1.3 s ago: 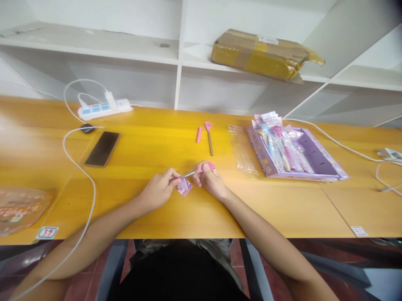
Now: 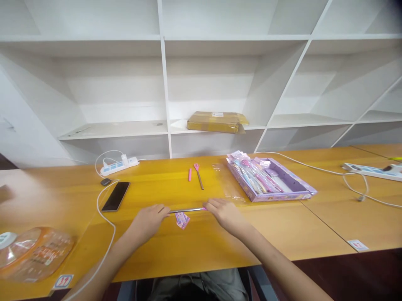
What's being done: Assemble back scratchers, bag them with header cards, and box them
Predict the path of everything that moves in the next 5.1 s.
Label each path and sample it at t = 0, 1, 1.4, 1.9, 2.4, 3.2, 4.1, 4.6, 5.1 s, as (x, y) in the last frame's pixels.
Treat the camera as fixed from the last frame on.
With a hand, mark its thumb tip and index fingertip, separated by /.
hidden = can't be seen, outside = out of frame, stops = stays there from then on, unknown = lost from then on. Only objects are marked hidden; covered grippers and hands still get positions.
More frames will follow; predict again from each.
pink telescopic back scratcher: (187, 210) (206, 225) (209, 216) (187, 227) (186, 228) (188, 220) (203, 225) (215, 222) (204, 214)
left hand: (164, 214)/(164, 217) (135, 233)/(136, 232) (143, 225)/(146, 223) (177, 232)/(178, 231) (175, 232)/(180, 229) (155, 224)/(160, 220) (140, 231)/(139, 225) (148, 234)/(150, 230) (160, 229)/(166, 224)
right hand: (210, 208)/(207, 209) (288, 225)/(283, 221) (279, 209)/(278, 208) (206, 227)/(202, 225) (205, 228)/(201, 223) (230, 220)/(220, 215) (281, 224)/(278, 219) (282, 213)/(290, 211) (239, 208)/(245, 207)

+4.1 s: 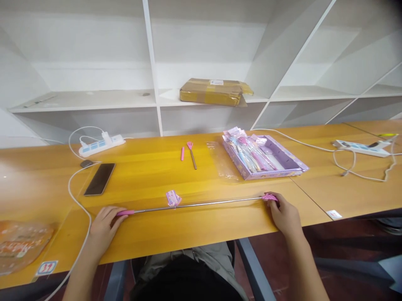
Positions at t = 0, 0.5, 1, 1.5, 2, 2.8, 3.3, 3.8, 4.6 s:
pink telescopic back scratcher: (193, 205) (206, 202) (195, 196) (178, 210) (176, 211) (189, 200) (200, 203) (198, 207) (188, 188)
left hand: (126, 217)/(126, 210) (135, 220)/(138, 214) (148, 214)/(154, 208) (165, 215)/(169, 213) (165, 214)/(169, 213) (123, 215)/(126, 210) (121, 220)/(125, 213) (126, 222)/(130, 218) (146, 208)/(152, 202)
right hand: (269, 199)/(265, 194) (271, 189)/(279, 187) (232, 189)/(238, 187) (198, 204)/(192, 200) (194, 208)/(191, 212) (256, 192)/(249, 198) (278, 195)/(274, 198) (266, 194)/(268, 191) (226, 182)/(229, 175)

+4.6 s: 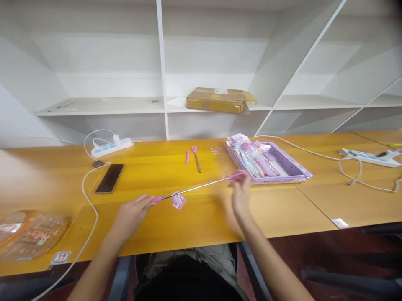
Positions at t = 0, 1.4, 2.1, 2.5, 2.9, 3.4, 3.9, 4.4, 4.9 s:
pink telescopic back scratcher: (193, 188) (177, 173) (181, 176) (188, 181) (208, 168) (195, 182) (195, 183) (191, 184) (182, 183)
clear plastic bag: (226, 166) (227, 163) (178, 184) (182, 182) (155, 185) (157, 184) (159, 184) (153, 185) (158, 185)
left hand: (154, 205)/(159, 200) (170, 182)/(172, 176) (182, 188)/(184, 192) (186, 194)/(189, 199) (162, 172)/(166, 177) (160, 171)/(166, 175) (168, 175)/(170, 178) (170, 176)/(170, 175) (173, 180)/(173, 180)
right hand: (230, 184)/(233, 178) (231, 163)/(231, 164) (194, 181)/(188, 180) (187, 178)/(186, 183) (207, 165)/(201, 170) (190, 182)/(189, 183) (190, 183)/(188, 183) (187, 188)/(189, 184) (187, 185)/(187, 189)

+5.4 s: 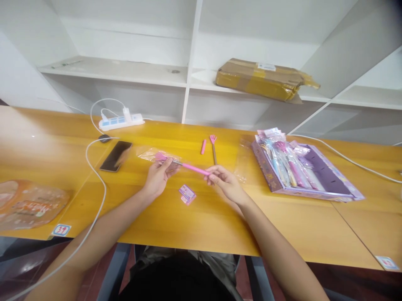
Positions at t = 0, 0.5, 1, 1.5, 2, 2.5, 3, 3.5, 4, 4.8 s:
pink telescopic back scratcher: (183, 165) (177, 171) (175, 165) (178, 166) (179, 166) (179, 166) (182, 167) (185, 166) (201, 195) (187, 230)
clear plastic bag: (161, 157) (167, 164) (173, 164) (176, 164) (176, 162) (175, 162) (179, 162) (182, 161) (201, 190) (187, 227)
left hand: (173, 159)/(173, 161) (190, 176)/(191, 177) (192, 178)/(191, 179) (193, 179)/(190, 172) (197, 193)/(193, 182) (196, 189)/(193, 183) (199, 194)/(196, 190) (196, 187)/(195, 186) (199, 197)/(196, 202) (187, 172)/(184, 177)
right hand: (210, 176)/(207, 173) (198, 192)/(203, 184) (204, 190)/(198, 176) (199, 190)/(197, 190) (198, 185)/(198, 186) (197, 186)/(198, 186) (195, 189)/(201, 193) (198, 185)/(201, 193) (200, 183)/(198, 183) (192, 189)/(195, 184)

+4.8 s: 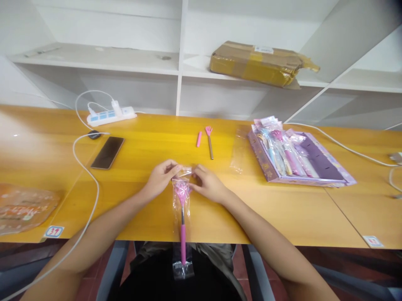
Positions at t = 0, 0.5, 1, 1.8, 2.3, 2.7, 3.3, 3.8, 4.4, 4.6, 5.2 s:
pink telescopic back scratcher: (183, 224) (182, 230) (182, 237) (182, 239) stops
purple header card: (185, 186) (191, 181) (198, 166) (191, 175) (188, 179) (187, 181) (186, 185) stops
clear plastic bag: (183, 222) (182, 229) (182, 233) (182, 234) (182, 235) (182, 235) (182, 235) (182, 234) (183, 236) stops
left hand: (181, 166)/(179, 172) (187, 175)/(179, 175) (188, 175)/(184, 178) (185, 171)/(185, 177) (185, 170)/(183, 178) (186, 172)/(184, 178) (185, 171)/(183, 178) (185, 171)/(184, 178) (191, 192)/(193, 183) (191, 191)/(191, 186) (193, 198)/(191, 190)
right hand: (188, 183)/(190, 178) (191, 179)/(193, 177) (203, 166)/(204, 170) (195, 179)/(192, 170) (194, 182)/(190, 175) (195, 181)/(189, 175) (195, 185)/(188, 182) (196, 182)/(188, 182) (200, 176)/(192, 178) (200, 181)/(193, 186) (197, 182)/(192, 187)

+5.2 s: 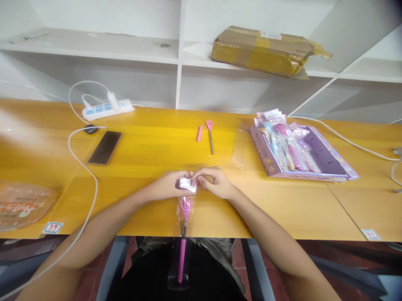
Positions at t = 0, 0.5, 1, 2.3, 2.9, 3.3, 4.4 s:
pink telescopic back scratcher: (184, 237) (184, 237) (185, 238) (249, 135) (299, 146) (295, 143) (296, 147)
purple header card: (187, 184) (187, 186) (189, 186) (234, 98) (282, 127) (280, 122) (281, 120)
clear plastic bag: (184, 232) (184, 232) (185, 234) (247, 131) (297, 143) (293, 140) (295, 144)
left hand: (193, 194)/(191, 186) (188, 189)/(190, 186) (186, 191)/(192, 186) (180, 160)/(176, 158) (184, 174)/(183, 170) (185, 175)/(184, 175) (179, 181)/(185, 181)
right hand: (197, 177)/(192, 182) (195, 180)/(191, 186) (197, 180)/(194, 186) (240, 139)/(237, 135) (295, 145)/(300, 139) (291, 140)/(286, 135) (218, 153)/(213, 151)

